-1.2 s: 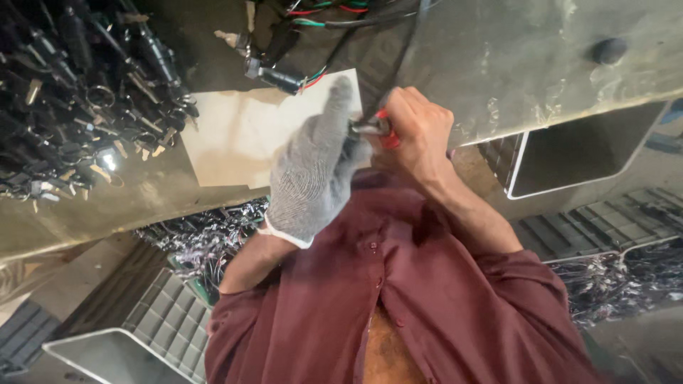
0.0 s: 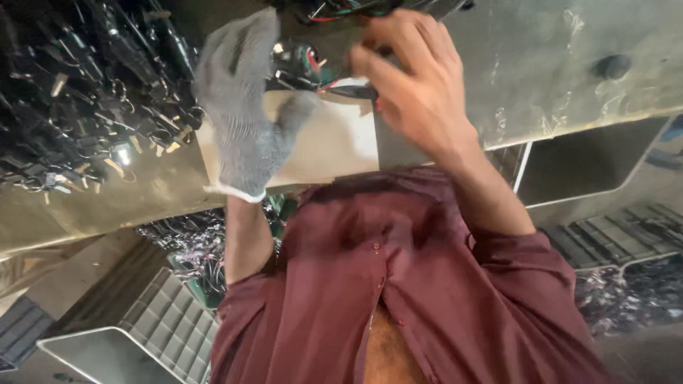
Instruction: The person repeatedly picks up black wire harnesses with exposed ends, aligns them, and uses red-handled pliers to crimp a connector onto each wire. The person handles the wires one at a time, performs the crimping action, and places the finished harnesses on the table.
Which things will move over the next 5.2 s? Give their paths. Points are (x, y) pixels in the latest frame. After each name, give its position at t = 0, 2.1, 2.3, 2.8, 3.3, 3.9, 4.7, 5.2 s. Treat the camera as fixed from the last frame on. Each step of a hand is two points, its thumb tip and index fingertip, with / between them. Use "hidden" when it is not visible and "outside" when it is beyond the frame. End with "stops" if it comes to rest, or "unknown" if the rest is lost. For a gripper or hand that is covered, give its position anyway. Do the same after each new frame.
red-handled pliers: (368, 93) (368, 93) (368, 93) (368, 93) (368, 93) (368, 93) (368, 93) (426, 82)
black wire harness with key switch: hidden (380, 119) (313, 89) (264, 149) (263, 122) (261, 117) (328, 58) (397, 64)
left hand: (311, 107)/(261, 32) (372, 141)/(384, 163) (347, 117)/(357, 102) (360, 141)/(348, 127) (363, 145)/(356, 106) (370, 159)/(383, 118) (347, 117)/(359, 85) (370, 142)/(372, 116)
right hand: (373, 78)/(361, 59) outside (379, 118)/(365, 83) (373, 148)/(376, 104) (380, 144)/(367, 110) (367, 150)/(341, 124) (357, 140)/(374, 90) (403, 111)/(409, 90)

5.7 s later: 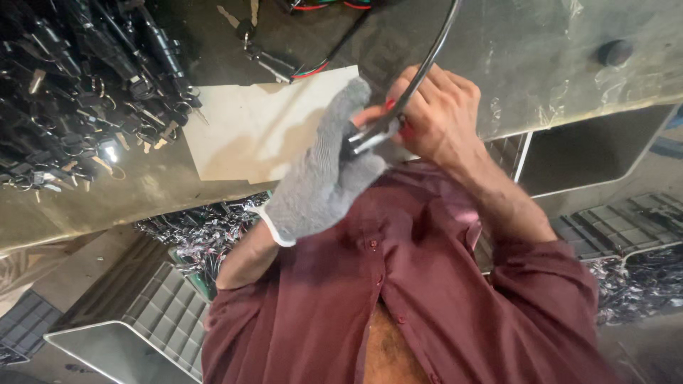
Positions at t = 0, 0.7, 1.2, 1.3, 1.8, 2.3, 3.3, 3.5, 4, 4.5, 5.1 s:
red-handled pliers: (395, 123) (398, 133) (398, 130) (398, 133) (383, 107) (414, 70) stops
black wire harness with key switch: (420, 73) (396, 70) (403, 63) (415, 73) (406, 55) hidden hidden hidden hidden hidden hidden
black wire harness with key switch: (344, 38) (344, 38) (344, 38) (344, 38) (344, 38) (334, 94) (314, 201) (312, 150) (388, 176) (445, 173) (255, 132)
left hand: (378, 165)/(354, 93) (359, 147)/(333, 107) (375, 162)/(354, 93) (378, 179)/(373, 106) (357, 129)/(341, 71) (287, 100)/(273, 66) (336, 110)/(360, 109) (225, 124)/(266, 111) (404, 172)/(411, 119) (409, 191)/(406, 170) (346, 111)/(332, 96)
right hand: (366, 116)/(394, 100) (387, 129)/(404, 117) (381, 131)/(398, 120) (371, 132)/(392, 120) (373, 118)/(387, 99) (343, 76)/(331, 55) (336, 194)/(338, 188) (324, 158)/(338, 152) (408, 188)/(383, 165) outside/(640, 148) (353, 119)/(358, 81)

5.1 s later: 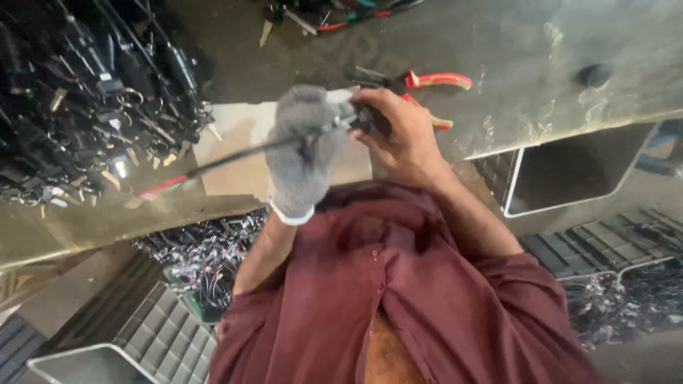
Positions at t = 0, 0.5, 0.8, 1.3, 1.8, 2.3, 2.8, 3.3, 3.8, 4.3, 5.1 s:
red-handled pliers: (411, 87) (411, 87) (411, 87) (411, 87) (411, 87) (404, 91) (399, 132) (385, 139) (391, 150) (385, 150) (379, 103)
black wire harness with key switch: (261, 147) (257, 144) (249, 128) (294, 81) (298, 115) (314, 70) (410, 80) (409, 96) (400, 86) (407, 90) (302, 105)
left hand: (348, 128)/(335, 114) (362, 146)/(343, 130) (363, 152)/(350, 130) (372, 159)/(380, 116) (362, 173)/(367, 156) (326, 121)/(336, 95) (341, 158)/(354, 122) (351, 188)/(343, 126) (354, 169)/(332, 125) (363, 175)/(340, 117) (282, 151)/(258, 106)
right hand: (353, 135)/(358, 101) (373, 141)/(367, 111) (372, 149)/(365, 117) (374, 151)/(354, 135) (368, 172)/(339, 146) (371, 129)/(415, 81) (382, 137)/(384, 114) (362, 143)/(379, 122) (378, 150)/(398, 136) (363, 150)/(386, 139) (356, 119)/(375, 84)

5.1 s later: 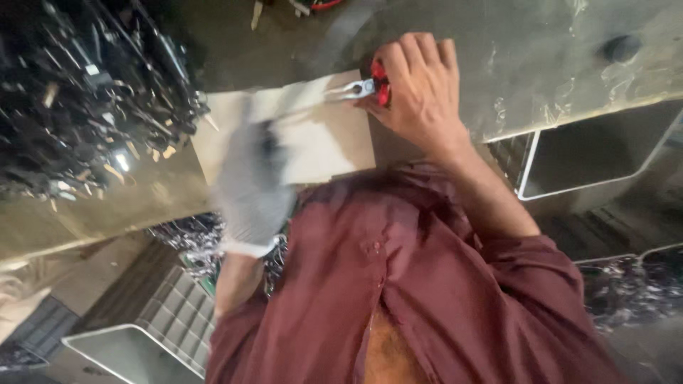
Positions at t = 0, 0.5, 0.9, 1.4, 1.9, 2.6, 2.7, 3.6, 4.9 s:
red-handled pliers: (376, 87) (386, 61) stops
black wire harness with key switch: hidden hidden (380, 37) (321, 175) (348, 147) (368, 154) (336, 87) (220, 138) (256, 106)
left hand: (280, 140)/(251, 94) (306, 74)/(256, 15) (346, 140)/(355, 124) (320, 123)/(339, 104) (361, 143)/(362, 105) (358, 166)/(386, 170) (329, 144)/(358, 140) (361, 135)/(344, 117) (374, 161)/(376, 116)

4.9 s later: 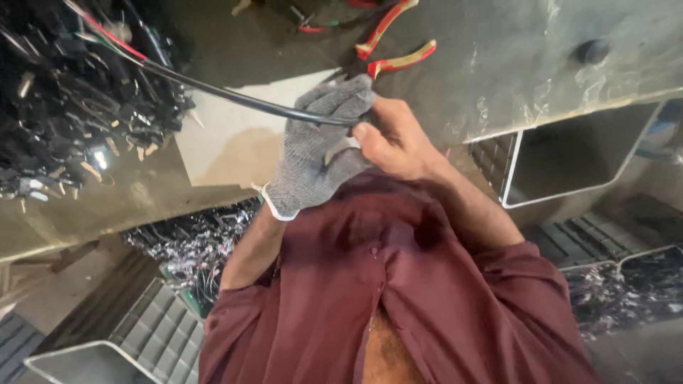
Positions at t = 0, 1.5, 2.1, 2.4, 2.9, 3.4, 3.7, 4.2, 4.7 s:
red-handled pliers: (374, 58) (388, 100) (367, 121) (366, 133) (380, 142) (370, 142) (368, 124) (364, 95) (373, 76)
black wire harness with key switch: (245, 101) (383, 58) (374, 61) (367, 68) (391, 71) (386, 69) (429, 108) (264, 114) hidden
left hand: (362, 157)/(364, 112) (335, 130)/(347, 92) (349, 168)/(322, 103) (356, 162)/(319, 103) (358, 170)/(327, 119) (354, 157)/(325, 106) (363, 196)/(367, 131) (269, 127)/(227, 78) (293, 63)/outside
right hand: (360, 131)/(343, 116) (373, 111)/(372, 106) (362, 138)/(360, 112) (358, 143)/(363, 115) (366, 150)/(372, 120) (358, 149)/(376, 128) (348, 140)/(366, 127) (347, 115)/(369, 74) (403, 30)/(387, 21)

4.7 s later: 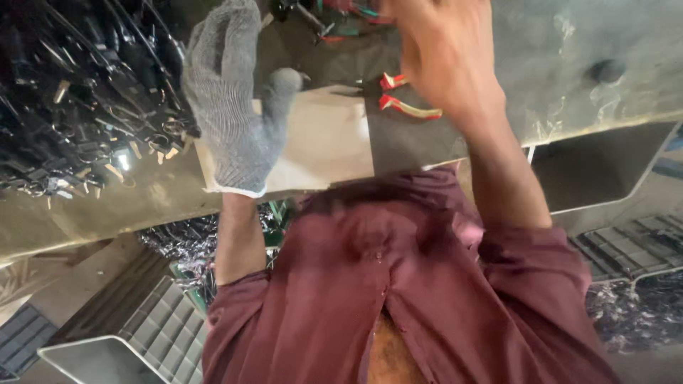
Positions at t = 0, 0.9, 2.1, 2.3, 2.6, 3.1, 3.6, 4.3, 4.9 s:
red-handled pliers: (388, 93) (388, 93) (388, 93) (388, 93) (388, 93) (388, 93) (388, 93) (384, 94) (397, 123)
black wire harness with key switch: hidden (320, 162) (303, 99) (274, 146) (250, 148) (335, 73) (312, 92) (299, 71) (415, 92)
left hand: (310, 79)/(254, 18) (227, 135)/(278, 115) (334, 133)/(342, 120) (355, 136)/(345, 118) (365, 151)/(347, 124) (377, 140)/(360, 99) (377, 177)/(382, 147) (326, 121)/(337, 91) (347, 159)/(353, 115)
right hand: (418, 48)/(403, 40) (348, 175)/(343, 163) (373, 128)/(355, 115) (381, 129)/(371, 106) (372, 145)/(368, 112) (379, 138)/(369, 128) (375, 163)/(363, 159) (358, 143)/(387, 80) (381, 130)/(389, 113)

